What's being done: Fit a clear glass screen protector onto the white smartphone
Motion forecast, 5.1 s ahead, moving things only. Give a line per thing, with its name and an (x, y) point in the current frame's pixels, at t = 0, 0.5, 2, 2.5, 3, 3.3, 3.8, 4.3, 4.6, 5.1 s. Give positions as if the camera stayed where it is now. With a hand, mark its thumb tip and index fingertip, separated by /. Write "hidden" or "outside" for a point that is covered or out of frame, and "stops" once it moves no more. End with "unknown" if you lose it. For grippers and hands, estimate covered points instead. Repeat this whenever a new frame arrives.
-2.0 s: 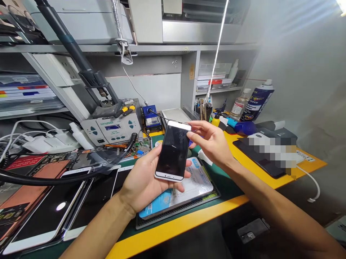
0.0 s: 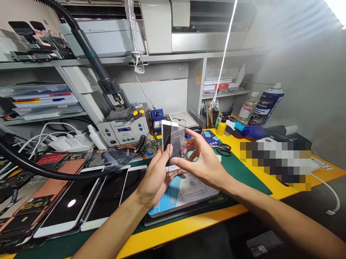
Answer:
white smartphone: (171, 142) (167, 143) (159, 146) stops
clear glass screen protector with black rim: (177, 149) (188, 137) (172, 154) (175, 147) (174, 155) (172, 154) (171, 151) (172, 148) (170, 149) (171, 144)
left hand: (174, 147)/(177, 139) (160, 141)/(177, 137) (137, 135)/(160, 133) (137, 138)/(161, 135) (135, 135)/(161, 134) (131, 135)/(157, 132) (129, 135)/(155, 129) (130, 135)/(156, 130) stops
right hand: (173, 159)/(186, 130) (180, 159)/(184, 133) (183, 167)/(176, 154) (183, 161)/(179, 149) (181, 171)/(177, 158) (181, 171)/(176, 152) (182, 162)/(179, 149) (184, 157)/(180, 146) (182, 161)/(178, 149) (184, 156)/(180, 147)

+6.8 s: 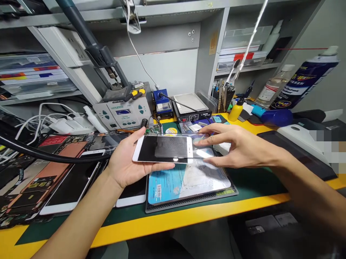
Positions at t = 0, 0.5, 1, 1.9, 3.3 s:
white smartphone: (163, 149) (165, 150) (163, 152) (160, 151) (149, 145)
clear glass screen protector with black rim: (184, 147) (180, 149) (186, 151) (194, 149) (210, 127)
left hand: (148, 129)/(169, 135) (147, 131)/(167, 133) (146, 134)/(161, 133) (142, 133)/(155, 135) (128, 128)/(142, 131)
right hand: (209, 158)/(196, 146) (202, 162)/(190, 152) (213, 162)/(197, 153) (220, 160)/(205, 151) (236, 144)/(226, 125)

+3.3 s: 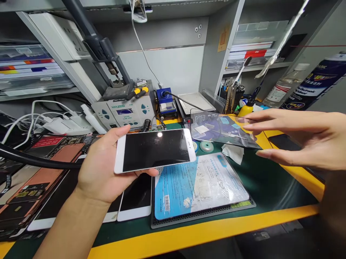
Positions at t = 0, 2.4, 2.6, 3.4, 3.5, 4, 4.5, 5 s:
white smartphone: (155, 150) (163, 157) (165, 157) (166, 153) (166, 151) (166, 149) (173, 149) (174, 147)
clear glass screen protector with black rim: (225, 130) (202, 150) (202, 150) (204, 144) (205, 144) (204, 142) (198, 145) (203, 132)
left hand: (132, 131)/(147, 135) (140, 132)/(158, 142) (141, 136)/(152, 153) (142, 139)/(154, 145) (141, 139)/(154, 146) (142, 138)/(163, 137) (150, 146)/(174, 134) (153, 147)/(176, 130)
right hand: (258, 151)/(247, 129) (224, 163)/(206, 152) (226, 159)/(210, 149) (229, 159)/(213, 145) (229, 159)/(213, 146) (225, 159)/(212, 143) (217, 166)/(206, 146) (215, 151)/(212, 131)

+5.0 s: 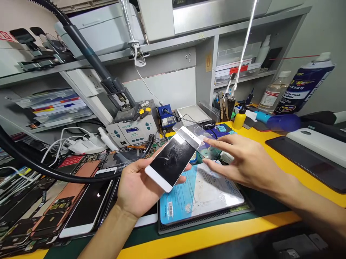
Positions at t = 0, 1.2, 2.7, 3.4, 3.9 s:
white smartphone: (174, 158) (166, 164) (166, 174) (170, 169) (165, 167)
clear glass screen protector with black rim: (198, 142) (202, 130) (177, 173) (189, 163) (193, 158)
left hand: (156, 159)/(174, 143) (161, 158)/(170, 145) (145, 167)/(154, 163) (149, 164)/(157, 164) (142, 161)/(153, 158)
right hand: (209, 159)/(205, 141) (210, 152)/(209, 133) (204, 182)/(183, 163) (213, 176)/(197, 164) (213, 170)/(200, 156)

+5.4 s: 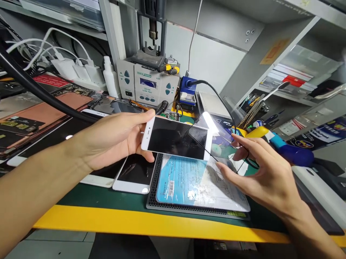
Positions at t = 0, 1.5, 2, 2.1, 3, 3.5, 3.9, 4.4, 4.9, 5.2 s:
white smartphone: (177, 139) (178, 148) (177, 144) (177, 143) (178, 140) (202, 139) (210, 137) (206, 134) (199, 139) (200, 141)
clear glass screen protector with black rim: (219, 144) (202, 156) (207, 150) (211, 148) (234, 128) (247, 137) (249, 136) (251, 119) (231, 134) (221, 139)
left hand: (157, 117)/(162, 125) (160, 120)/(164, 134) (159, 122)/(165, 135) (157, 119)/(163, 133) (168, 109)/(171, 121) (210, 96)/(206, 110) (203, 90)/(229, 108) (204, 93)/(231, 111) (196, 99)/(220, 114) (194, 101)/(221, 112)
right hand: (223, 163)/(229, 138) (213, 179)/(216, 145) (216, 172)/(220, 143) (219, 169)/(223, 140) (239, 155)/(249, 129) (254, 141)/(248, 142) (259, 142)/(251, 143) (266, 146)/(245, 138) (233, 156)/(239, 128) (227, 159)/(233, 132)

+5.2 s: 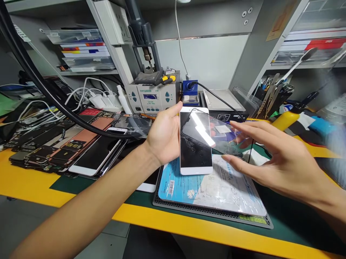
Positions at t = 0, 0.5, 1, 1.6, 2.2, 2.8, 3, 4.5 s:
white smartphone: (196, 140) (193, 137) (186, 130) (185, 132) (192, 143) (191, 144) (190, 144) (188, 139)
clear glass screen protector with black rim: (217, 135) (211, 149) (209, 161) (207, 164) (207, 145) (207, 152) (207, 152) (219, 144)
left hand: (183, 103)/(211, 108) (176, 103)/(205, 108) (166, 98)/(194, 105) (172, 96)/(202, 102) (185, 106)/(211, 108) (184, 107)/(211, 110) (184, 108)/(209, 111) (179, 103)/(209, 112)
right hand: (228, 156)/(228, 126) (224, 165)/(217, 144) (226, 180)/(215, 154) (229, 182)/(219, 151) (225, 165)/(221, 139) (227, 171)/(216, 148) (229, 172)/(217, 147) (237, 165)/(229, 139)

